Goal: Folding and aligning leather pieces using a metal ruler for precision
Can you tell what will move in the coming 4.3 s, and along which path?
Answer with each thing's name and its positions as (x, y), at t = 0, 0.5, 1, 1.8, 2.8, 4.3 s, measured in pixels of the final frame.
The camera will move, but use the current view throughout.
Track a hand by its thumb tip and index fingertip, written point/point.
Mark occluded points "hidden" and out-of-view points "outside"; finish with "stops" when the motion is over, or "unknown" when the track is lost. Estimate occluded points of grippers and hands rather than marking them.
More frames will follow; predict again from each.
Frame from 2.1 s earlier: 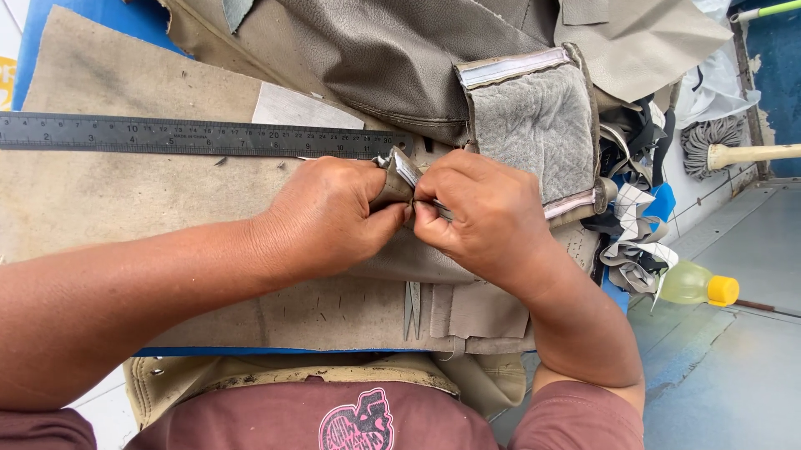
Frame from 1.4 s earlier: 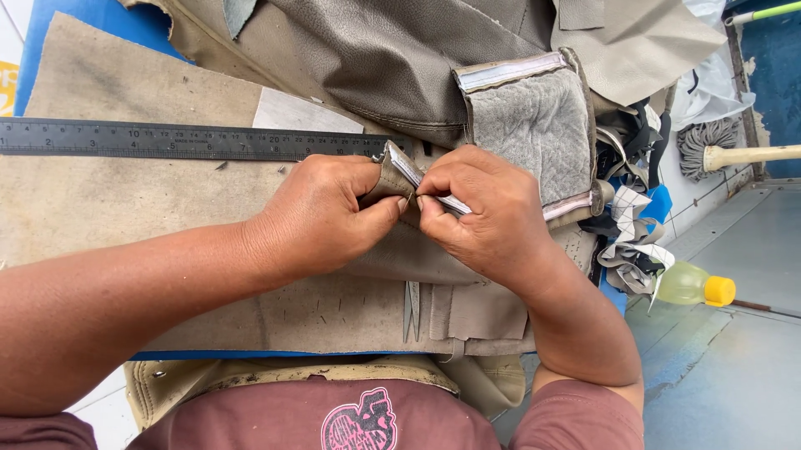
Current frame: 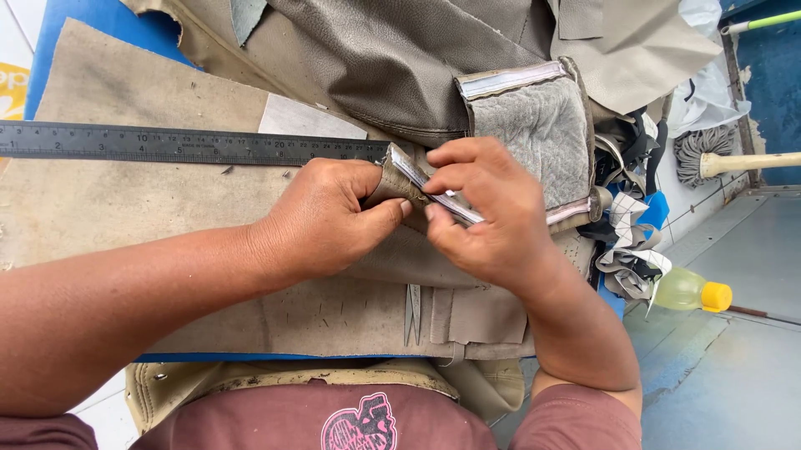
left hand: (399, 197)/(371, 218) (400, 200)/(368, 218) (390, 191)/(392, 201) (406, 213)/(382, 221) (396, 202)/(393, 208) (393, 206)/(376, 214)
right hand: (432, 200)/(434, 194) (415, 205)/(422, 193) (447, 188)/(449, 184) (420, 195)/(427, 207) (424, 193)/(431, 201) (467, 179)/(462, 177)

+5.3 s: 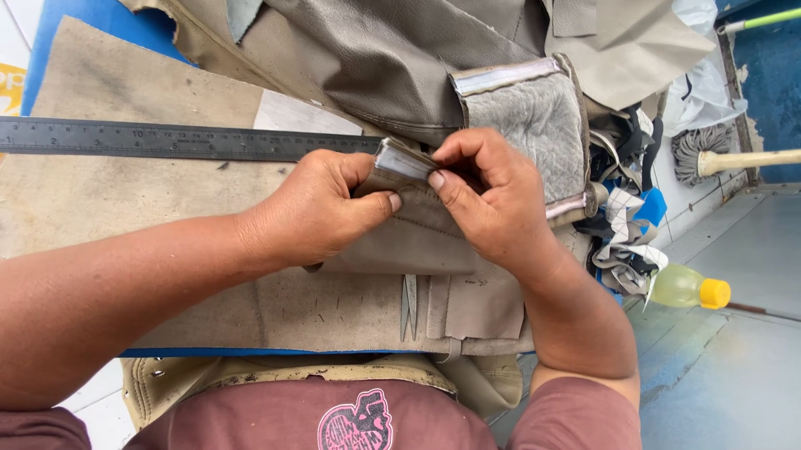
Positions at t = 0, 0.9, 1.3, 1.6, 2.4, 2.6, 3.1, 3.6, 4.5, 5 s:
taupe leather piece with white-lined edge: (413, 207) (406, 213) (401, 217) (397, 219) (402, 211) (408, 212) (400, 211) (405, 208) (409, 218) (406, 224)
left hand: (399, 192)/(408, 194) (404, 201)/(407, 187) (397, 216)/(367, 217) (391, 222)/(365, 223) (384, 212)/(353, 220) (387, 210)/(351, 220) (387, 209)/(358, 219) (386, 204)/(346, 211) (404, 198)/(404, 197) (380, 224)/(362, 225)
right hand: (439, 164)/(443, 153) (418, 196)/(422, 194) (414, 202)/(418, 204) (410, 203)/(411, 203) (419, 195)/(422, 199) (445, 186)/(443, 189) (414, 194)/(422, 197) (426, 192)/(421, 184) (423, 200)/(439, 139) (406, 205)/(411, 175)

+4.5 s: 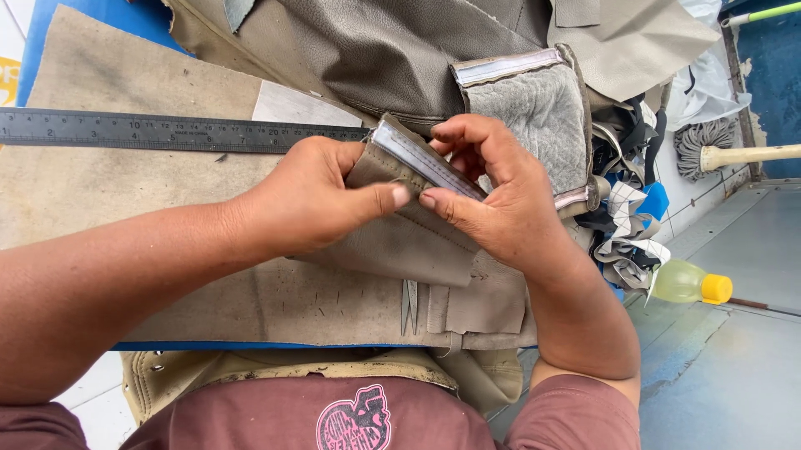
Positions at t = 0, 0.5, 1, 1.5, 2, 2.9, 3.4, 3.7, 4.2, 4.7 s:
left hand: (405, 193)/(405, 191) (381, 218)/(363, 220) (401, 224)/(386, 232) (389, 199)/(398, 215) (407, 209)/(397, 214) (401, 205)/(406, 190) (397, 195)/(402, 205) (396, 205)/(371, 231) (379, 184)/(362, 220) (383, 186)/(331, 208)
right hand: (425, 194)/(441, 132) (408, 199)/(412, 169) (427, 180)/(414, 181) (413, 209)/(417, 187) (437, 177)/(441, 178) (429, 199)/(435, 166) (427, 198)/(425, 195) (420, 202)/(427, 213) (435, 193)/(442, 199) (479, 171)/(479, 174)

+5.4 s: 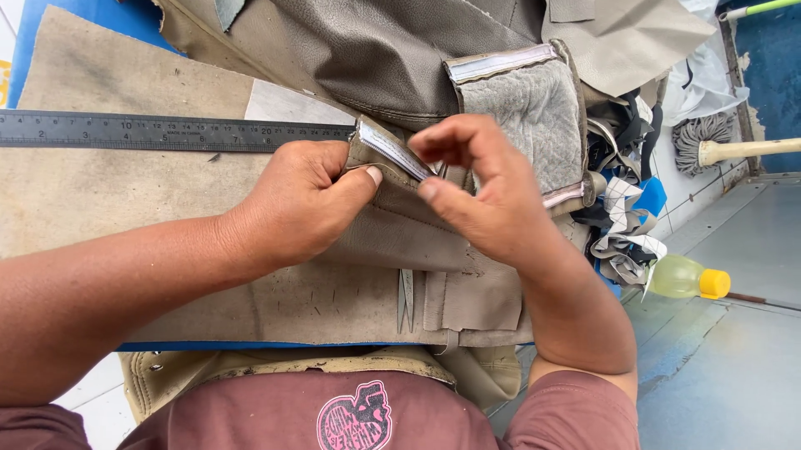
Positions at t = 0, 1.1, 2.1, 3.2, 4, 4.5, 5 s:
left hand: (371, 172)/(338, 199) (392, 202)/(399, 188) (392, 192)/(404, 174) (384, 191)/(396, 176) (380, 190)/(394, 187) (382, 188)/(391, 179) (396, 200)/(395, 192)
right hand: (421, 182)/(425, 139) (410, 190)/(416, 194) (425, 176)/(428, 184) (457, 155)/(461, 159) (423, 186)/(432, 145) (415, 179)/(419, 168) (408, 192)/(416, 196)

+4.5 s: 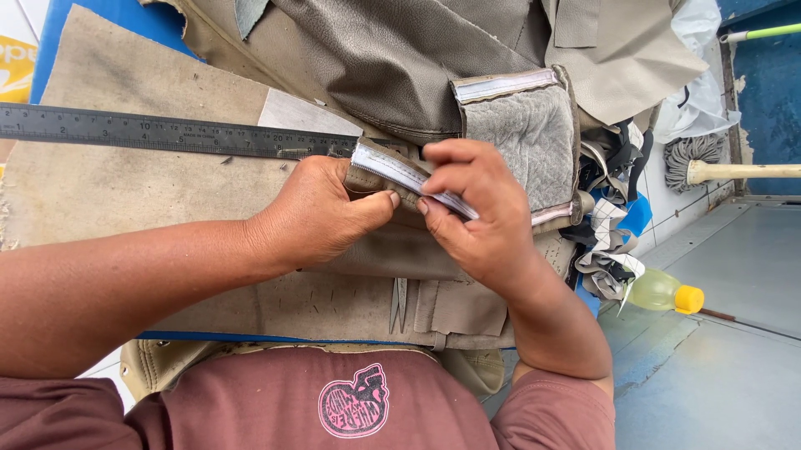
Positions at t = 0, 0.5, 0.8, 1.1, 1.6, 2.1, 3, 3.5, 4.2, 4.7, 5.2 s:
left hand: (388, 199)/(397, 191) (401, 212)/(400, 204) (400, 221)/(397, 220) (392, 216)/(399, 207) (394, 212)/(395, 205) (386, 208)/(392, 198) (392, 190)/(401, 198) (385, 184)/(397, 197) (411, 204)/(416, 187) (396, 214)/(410, 199) (401, 212)/(416, 197)
right hand: (421, 198)/(425, 188) (413, 206)/(420, 212) (411, 210)/(415, 215) (415, 200)/(419, 207) (412, 203)/(415, 207) (422, 200)/(430, 205) (420, 198)/(420, 205) (438, 187)/(441, 195) (428, 200)/(432, 190) (413, 204)/(421, 211) (414, 203)/(421, 209)

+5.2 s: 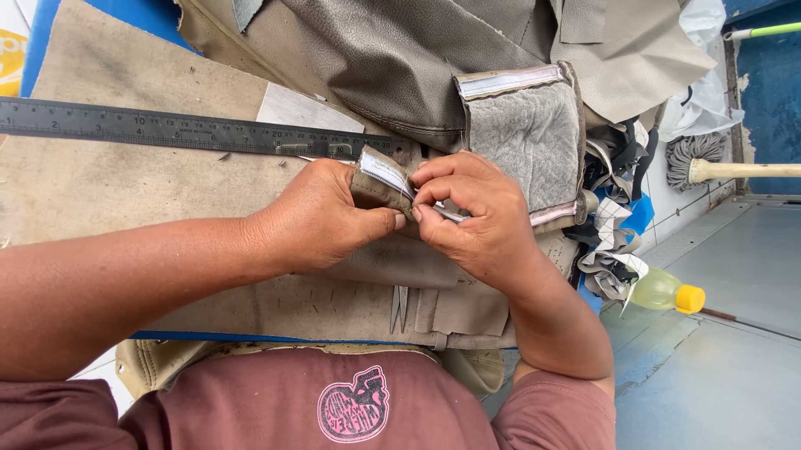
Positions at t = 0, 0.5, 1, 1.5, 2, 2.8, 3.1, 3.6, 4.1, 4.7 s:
left hand: (403, 213)/(419, 197) (401, 211)/(416, 194) (401, 205)/(414, 188) (400, 204)/(415, 186) (398, 200)/(413, 181) (393, 206)/(408, 179) (402, 208)/(415, 190) (414, 194)/(414, 177) (398, 210)/(389, 212) (385, 204)/(369, 225)
right hand: (417, 203)/(423, 210) (422, 203)/(421, 209) (428, 198)/(435, 203) (447, 189)/(443, 193) (452, 203)/(454, 198) (433, 187)/(436, 167) (437, 191)/(446, 156) (426, 188)/(433, 180) (416, 203)/(421, 206) (427, 200)/(433, 204)

